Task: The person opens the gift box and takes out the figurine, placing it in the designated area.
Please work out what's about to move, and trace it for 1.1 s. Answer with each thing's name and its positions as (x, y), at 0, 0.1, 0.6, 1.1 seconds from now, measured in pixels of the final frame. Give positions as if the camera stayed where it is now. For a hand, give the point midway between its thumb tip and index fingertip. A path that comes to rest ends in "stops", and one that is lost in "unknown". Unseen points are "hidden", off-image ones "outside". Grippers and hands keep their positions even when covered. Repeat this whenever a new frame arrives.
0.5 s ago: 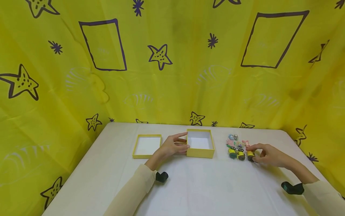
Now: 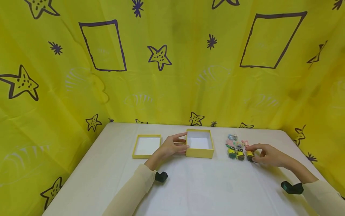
left hand: (190, 140) (190, 140) (190, 140) (187, 133)
right hand: (252, 156) (252, 155) (253, 152) (253, 141)

